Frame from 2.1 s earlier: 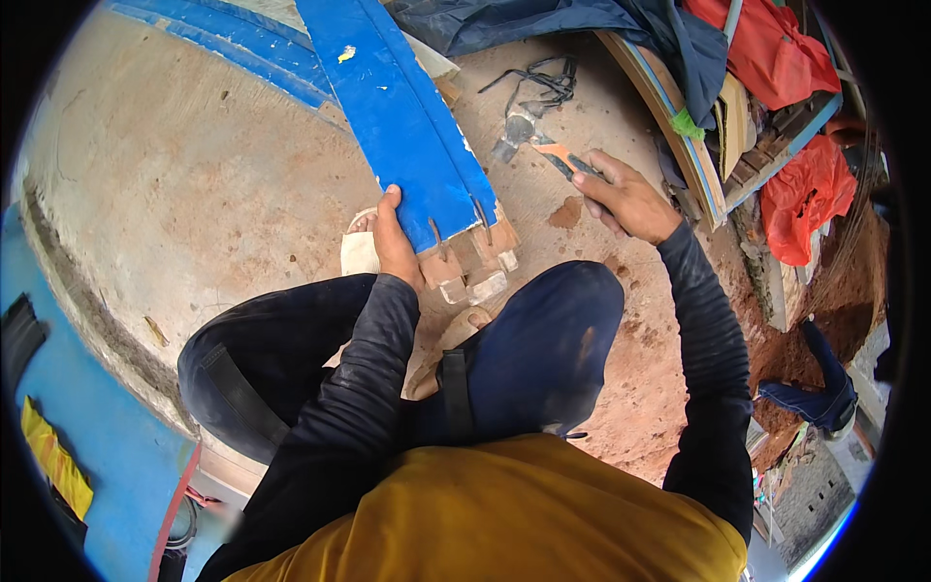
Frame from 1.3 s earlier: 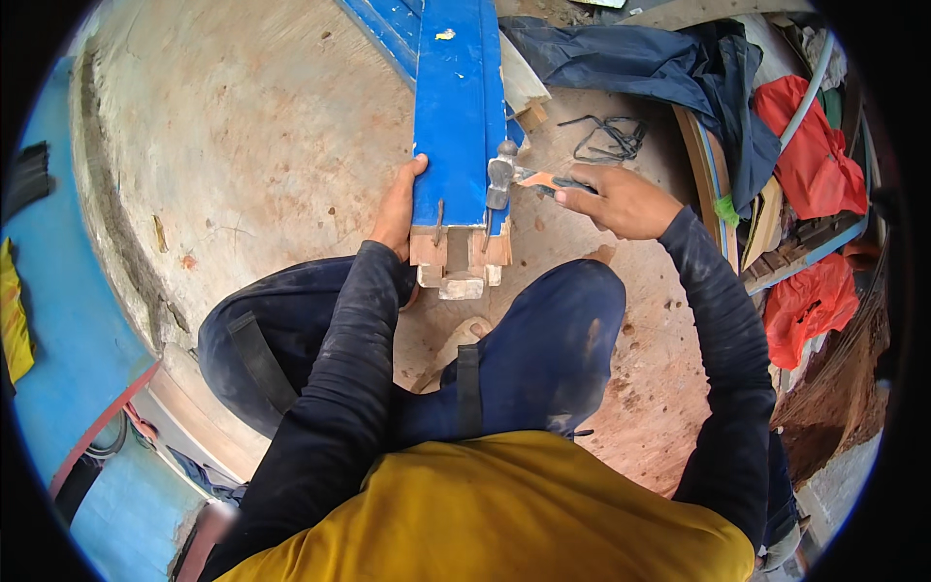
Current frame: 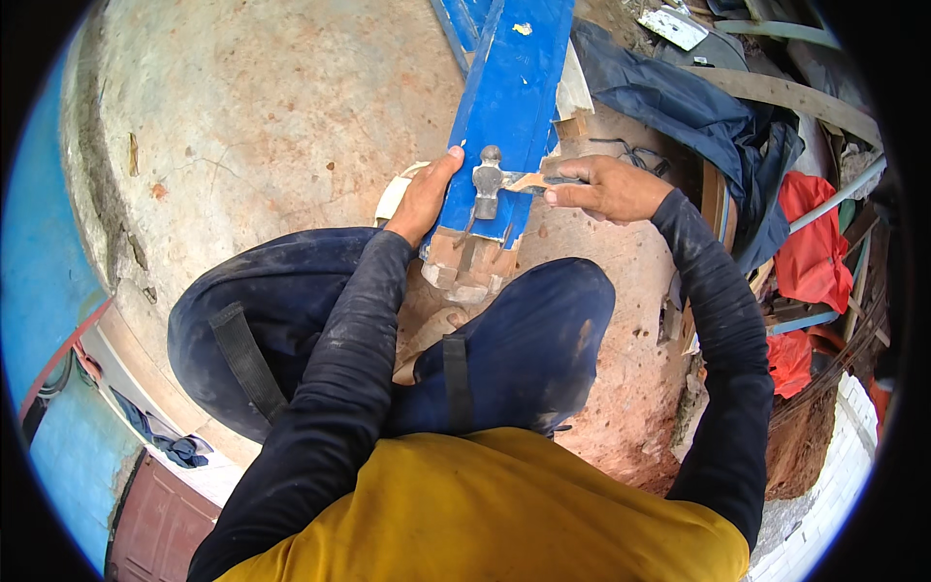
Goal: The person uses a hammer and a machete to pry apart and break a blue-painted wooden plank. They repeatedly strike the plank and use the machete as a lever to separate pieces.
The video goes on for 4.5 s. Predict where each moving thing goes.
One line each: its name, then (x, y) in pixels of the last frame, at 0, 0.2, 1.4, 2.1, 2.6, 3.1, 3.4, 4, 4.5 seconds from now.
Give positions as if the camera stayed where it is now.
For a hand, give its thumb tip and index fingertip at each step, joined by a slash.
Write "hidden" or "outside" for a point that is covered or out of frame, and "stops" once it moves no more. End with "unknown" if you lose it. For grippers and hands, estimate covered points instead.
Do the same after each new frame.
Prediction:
hammer with orange and black handle: (529, 182) (540, 136) (545, 157) (535, 195) (555, 170) (548, 186) (546, 188) (547, 185) (577, 185)
left hand: (460, 147)/(471, 166) (458, 148)/(471, 166) (456, 143)/(468, 164) (450, 142)/(455, 162) (446, 141)/(451, 158) (445, 142)/(448, 154) (448, 141)/(446, 155) (449, 140)/(448, 153) (474, 134)/(460, 148)
right hand: (551, 181)/(559, 182) (549, 165)/(554, 169) (555, 192)/(559, 195) (553, 204)/(548, 216) (555, 197)/(547, 217) (554, 204)/(551, 222) (559, 201)/(555, 221) (557, 208)/(545, 211) (586, 207)/(574, 230)

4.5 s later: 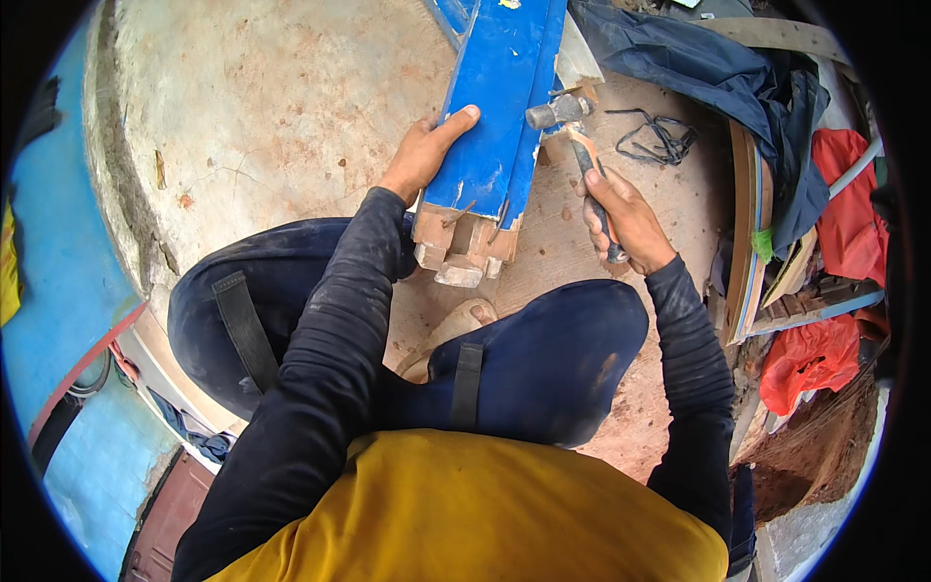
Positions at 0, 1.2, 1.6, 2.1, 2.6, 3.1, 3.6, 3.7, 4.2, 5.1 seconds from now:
short blue-painted wooden plank: (502, 80) (509, 83) (510, 86) (562, 99) (569, 101) (569, 103) (518, 84) (514, 84) (519, 69) (543, 32)
hammer with orange and black handle: (583, 151) (518, 211) (613, 179) (602, 254) (644, 180) (675, 170) (626, 193) (610, 183) (603, 169) (608, 224)
left hand: (466, 110)/(462, 130) (474, 102)/(470, 120) (474, 100)/(474, 121) (539, 124)/(517, 138) (548, 128)/(526, 140) (544, 127)/(523, 140) (475, 92)/(481, 119) (471, 92)/(477, 118) (467, 105)/(471, 121) (302, 127)/(310, 106)
right hand: (595, 173)/(587, 203) (552, 239)/(541, 237) (617, 212)/(618, 218) (637, 279)/(621, 231) (675, 234)/(659, 179) (680, 234)/(688, 188) (651, 224)/(634, 226) (634, 215)/(618, 219) (605, 196)/(598, 203) (557, 360)/(547, 328)

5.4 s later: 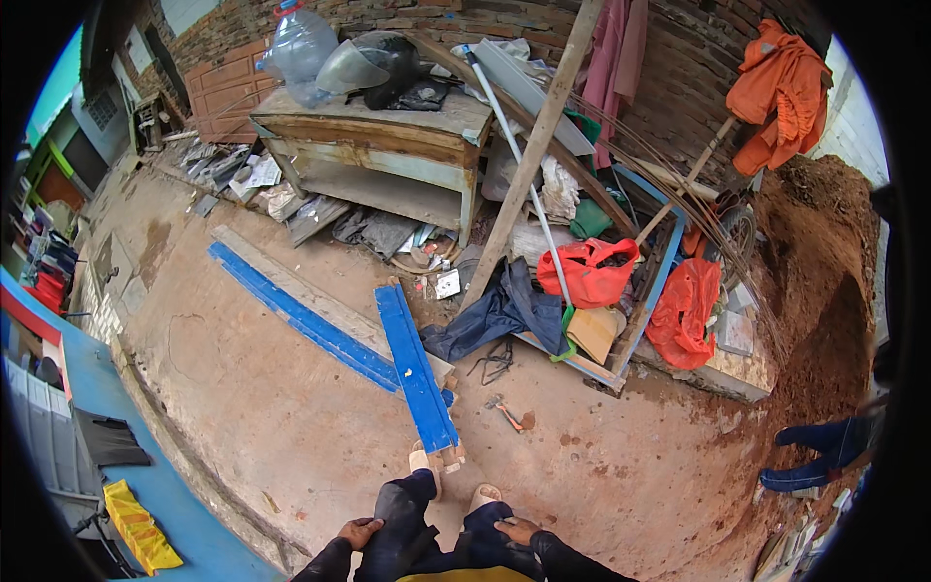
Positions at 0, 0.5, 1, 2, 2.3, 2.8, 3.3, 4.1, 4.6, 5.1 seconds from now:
left hand: (382, 521)/(373, 522) (351, 476)/(349, 475) (477, 451)/(464, 444) (792, 328)/(783, 327) (813, 245)/(806, 241) (785, 278)/(779, 284) (776, 153)/(768, 151) (790, 94)/(788, 100) (787, 90)/(785, 91) (768, 75)/(768, 81)
right hand: (490, 529)/(501, 519) (514, 534)/(536, 529) (610, 568)/(609, 570) (772, 481)/(768, 483) (787, 430)/(782, 435) (838, 283)/(835, 287) (817, 265)/(814, 266) (814, 155)/(812, 159) (804, 144)/(803, 147) (794, 153)/(793, 156)

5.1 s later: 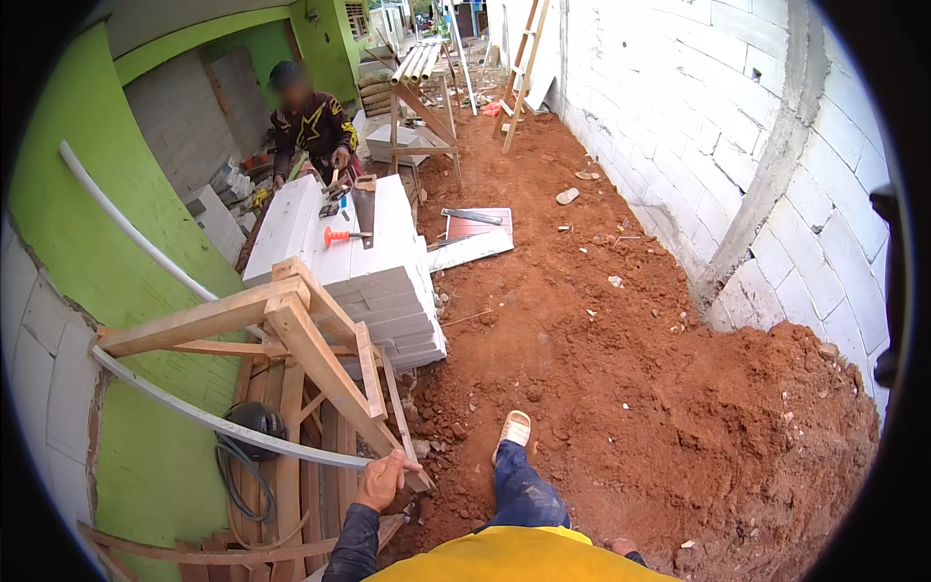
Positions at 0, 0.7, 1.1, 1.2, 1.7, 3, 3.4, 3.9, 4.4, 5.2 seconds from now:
left hand: (401, 452)/(414, 474) (482, 224)/(489, 229) (485, 159)/(486, 162) (480, 158)/(482, 159) (481, 123)/(482, 125) (459, 84)/(459, 87) (468, 72)/(468, 74) (472, 78)/(472, 79) (480, 57)/(479, 59) (467, 66)/(467, 68)
right hand: (604, 541)/(603, 540) (577, 255)/(578, 262) (602, 259)/(603, 266) (599, 238)/(601, 242) (539, 92)/(539, 95) (497, 71)/(497, 75) (506, 64)/(507, 66) (509, 58)/(511, 60) (516, 69)/(517, 72) (487, 45)/(488, 46)

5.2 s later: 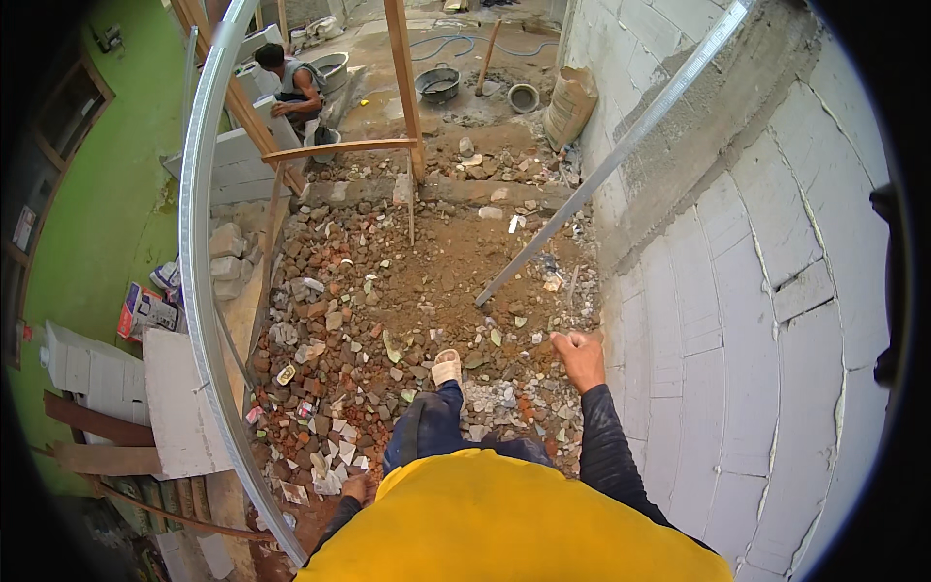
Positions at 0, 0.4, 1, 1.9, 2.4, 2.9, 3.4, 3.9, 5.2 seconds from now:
left hand: (369, 475)/(370, 477) (340, 172)/(344, 176) (375, 193)/(375, 200) (435, 65)/(431, 77) (461, 104)/(460, 112) (347, 51)/(347, 58) (372, 58)/(375, 64) (340, 46)/(341, 49) (304, 43)/(303, 46)
right hand: (554, 338)/(560, 351) (501, 211)/(504, 216) (538, 105)/(541, 115) (527, 41)/(529, 46) (448, 17)/(448, 21) (416, 6)/(418, 11) (399, 16)/(399, 16) (350, 6)/(351, 9) (281, 25)/(278, 30)

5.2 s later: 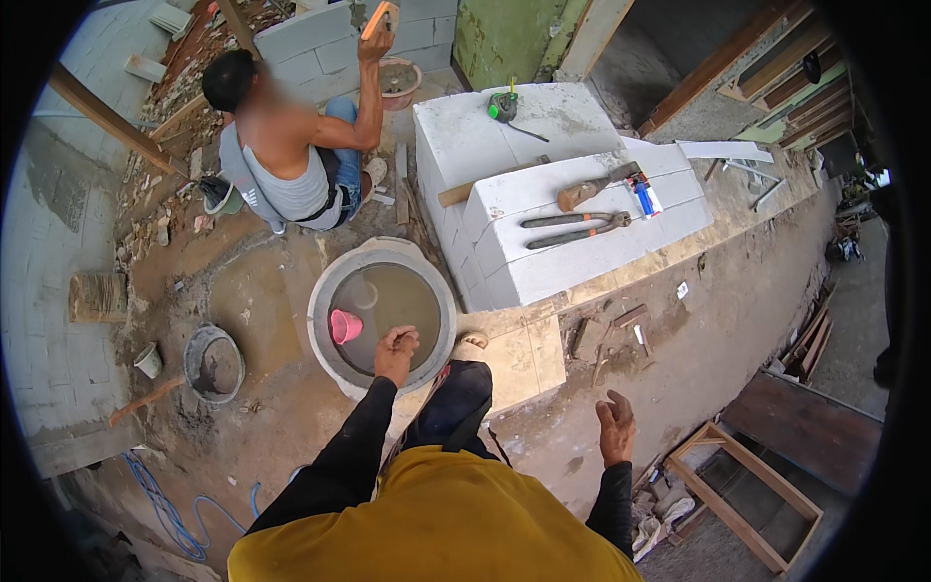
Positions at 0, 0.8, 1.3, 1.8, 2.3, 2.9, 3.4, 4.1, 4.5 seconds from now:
metal pincers with dark and orange handles: (579, 226) (579, 226) (579, 226) (579, 226) (576, 238) (606, 267) (344, 359) (401, 529) (380, 566)
left hand: (409, 336)/(412, 330) (534, 184)/(534, 156) (555, 211)/(552, 185) (562, 229)/(554, 180) (568, 265)/(567, 228) (605, 284)/(600, 259) (378, 370)/(367, 374) (412, 535)/(416, 537) (387, 562)/(394, 566)
right hand: (601, 405)/(610, 394) (518, 490)/(527, 485) (622, 375)/(613, 380) (614, 368)/(603, 377) (641, 333)/(633, 343) (660, 299)/(657, 307) (632, 162)/(643, 146) (378, 372)/(380, 365) (428, 432)/(442, 427)

